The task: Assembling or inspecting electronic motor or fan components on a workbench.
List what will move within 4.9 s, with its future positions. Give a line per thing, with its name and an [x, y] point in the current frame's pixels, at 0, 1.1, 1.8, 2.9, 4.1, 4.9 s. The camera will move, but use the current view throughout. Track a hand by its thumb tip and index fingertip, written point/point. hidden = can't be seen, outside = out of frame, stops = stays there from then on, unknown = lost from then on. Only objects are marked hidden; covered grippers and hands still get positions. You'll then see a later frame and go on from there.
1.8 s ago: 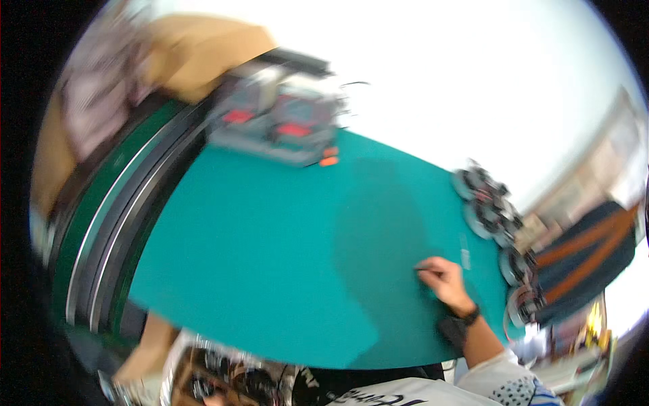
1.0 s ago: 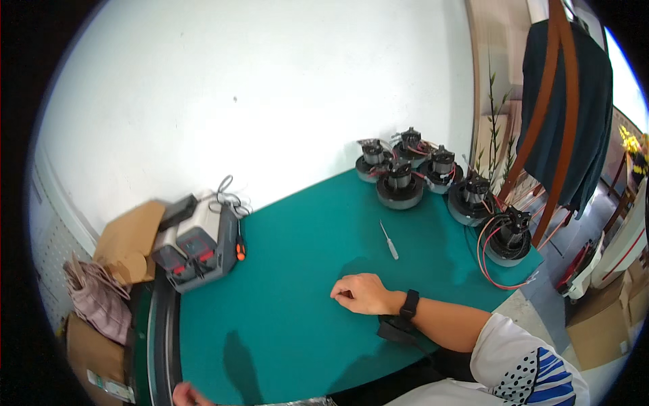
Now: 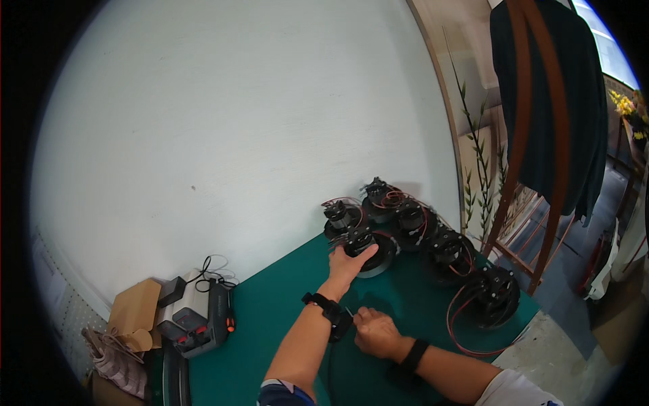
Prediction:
black and silver vacuum motor with wires: [368, 251] [288, 320] [276, 360] [271, 360] [268, 363] [263, 363]
small clear-handled screwdriver: [351, 315] [355, 316] [360, 314] hidden hidden [347, 328]
left hand: [371, 248]/[356, 244] [295, 318]/[288, 308] [291, 357]/[280, 344] [250, 323]/[254, 315] [230, 329]/[232, 329] [226, 327]/[224, 334]
right hand: [360, 332]/[356, 324] [368, 335]/[364, 325] [376, 317]/[371, 312] [284, 287]/[288, 282] [260, 289]/[253, 280] [261, 293]/[258, 296]

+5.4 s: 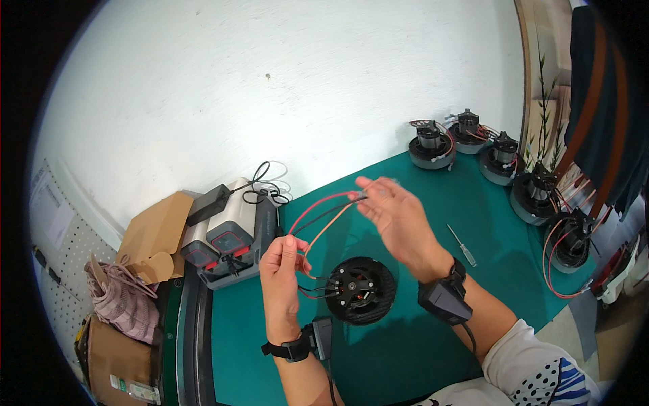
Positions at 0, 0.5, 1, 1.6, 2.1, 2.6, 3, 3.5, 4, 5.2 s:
black and silver vacuum motor with wires: [360, 290] [359, 290] [358, 290] [355, 292] [350, 294] [350, 294] [349, 297] [355, 292] [362, 291] [367, 264]
left hand: [288, 236]/[305, 244] [282, 236]/[297, 245] [270, 237]/[287, 238] [303, 249]/[296, 233] [292, 248]/[291, 252] [297, 247]/[296, 244] [312, 261]/[307, 254] [317, 268]/[314, 265] [328, 262]/[326, 271] [240, 255]/[248, 253]
right hand: [372, 186]/[366, 181] [383, 175]/[368, 175] [355, 211]/[348, 202] [334, 231]/[333, 222] [330, 239]/[322, 209] [326, 251]/[318, 236] [320, 271]/[308, 250] [350, 281]/[342, 232] [362, 289]/[354, 264] [381, 252]/[354, 243]

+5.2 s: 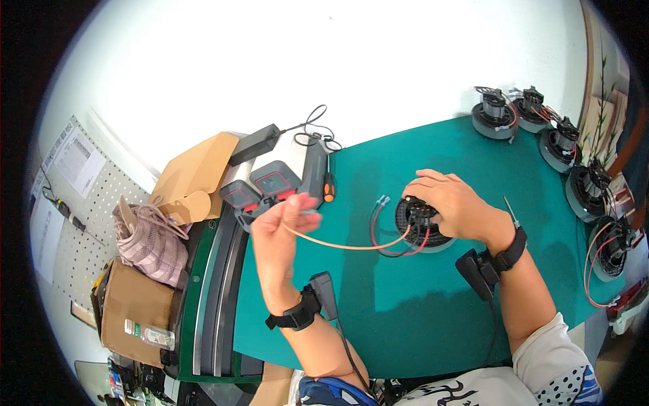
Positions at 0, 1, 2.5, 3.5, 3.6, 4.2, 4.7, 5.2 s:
black and silver vacuum motor with wires: [424, 221] [424, 222] [442, 205] [426, 209] [426, 208] [424, 212] [426, 207] [429, 208]
left hand: [289, 195]/[297, 194] [391, 254]/[381, 244] [353, 228]/[349, 202] [259, 194]/[263, 168] [253, 198]/[254, 175] [261, 196]/[245, 172] [308, 200]/[288, 190] [346, 211]/[334, 208]
right hand: [438, 212]/[413, 198] [433, 213]/[410, 197] [377, 242]/[373, 225] [386, 251]/[384, 244] [387, 252]/[385, 245] [385, 248]/[382, 242] [417, 248]/[413, 242] [408, 253]/[406, 247]

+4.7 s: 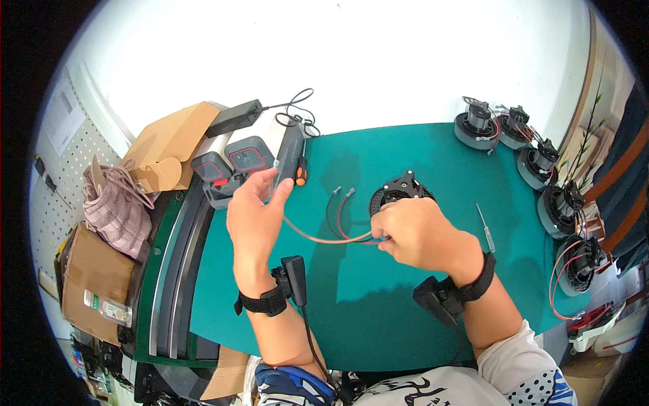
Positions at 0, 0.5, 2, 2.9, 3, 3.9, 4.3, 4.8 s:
black and silver vacuum motor with wires: [402, 200] [404, 201] [403, 215] [406, 217] [407, 218] [398, 204] [404, 198] [405, 205]
left hand: [284, 178]/[264, 166] [321, 193]/[309, 189] [238, 172]/[213, 142] [386, 258]/[372, 237] [385, 258]/[372, 229] [389, 213]/[380, 192] [381, 195]/[378, 178] [374, 212]/[368, 196]
right hand: [387, 240]/[384, 233] [378, 244]/[377, 237] [383, 224]/[377, 200] [395, 208]/[399, 167] [395, 208]/[400, 168] [416, 177]/[409, 179] [437, 196]/[426, 191] [437, 192]/[425, 189]

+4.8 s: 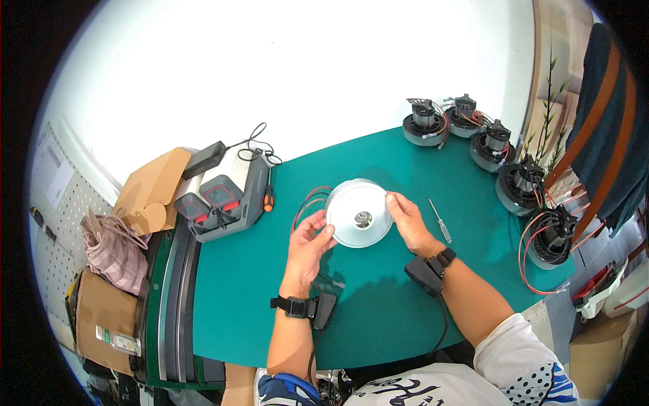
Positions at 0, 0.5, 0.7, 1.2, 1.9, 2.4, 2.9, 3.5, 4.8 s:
black and silver vacuum motor with wires: [359, 213] [359, 219] [365, 221] [365, 222] [359, 227] [361, 228] [360, 230] [359, 231] [353, 222]
left hand: [330, 225]/[325, 211] [326, 233]/[335, 224] [335, 235]/[343, 227] [337, 232]/[342, 236] [341, 232]/[344, 245] [357, 242]/[342, 246] [360, 250]/[343, 245] [366, 255]/[341, 227] [344, 249]/[324, 218]
right hand: [387, 196]/[379, 195] [391, 196]/[380, 207] [396, 194]/[383, 209] [392, 196]/[382, 201] [374, 212]/[373, 197] [377, 212]/[375, 198] [376, 214]/[374, 199] [375, 217]/[374, 199] [368, 240]/[376, 201]

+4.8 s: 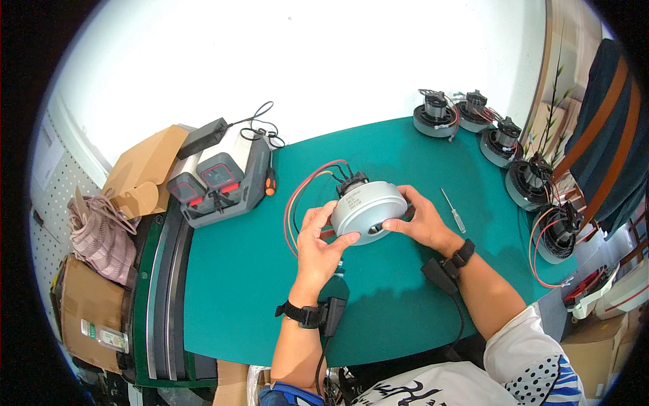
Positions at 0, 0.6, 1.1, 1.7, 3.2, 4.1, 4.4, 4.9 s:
black and silver vacuum motor with wires: [366, 208] [357, 207] [355, 214] [356, 215] [356, 204] [344, 202] stops
small clear-handled screwdriver: [453, 211] [453, 211] [453, 211] [453, 211] [453, 211] [441, 212] [452, 217] [369, 195]
left hand: [357, 236]/[336, 202] [345, 241]/[337, 206] [346, 234]/[339, 224] [347, 232]/[339, 225] [344, 228]/[329, 200] [341, 219]/[320, 200] [341, 218]/[318, 200] [339, 222]/[317, 205]
right hand: [382, 228]/[389, 188] [376, 230]/[387, 197] [372, 238]/[387, 209] [371, 240]/[386, 210] [380, 207]/[384, 182] [453, 217]/[457, 209] [468, 221]/[473, 213] [387, 191]/[379, 183]

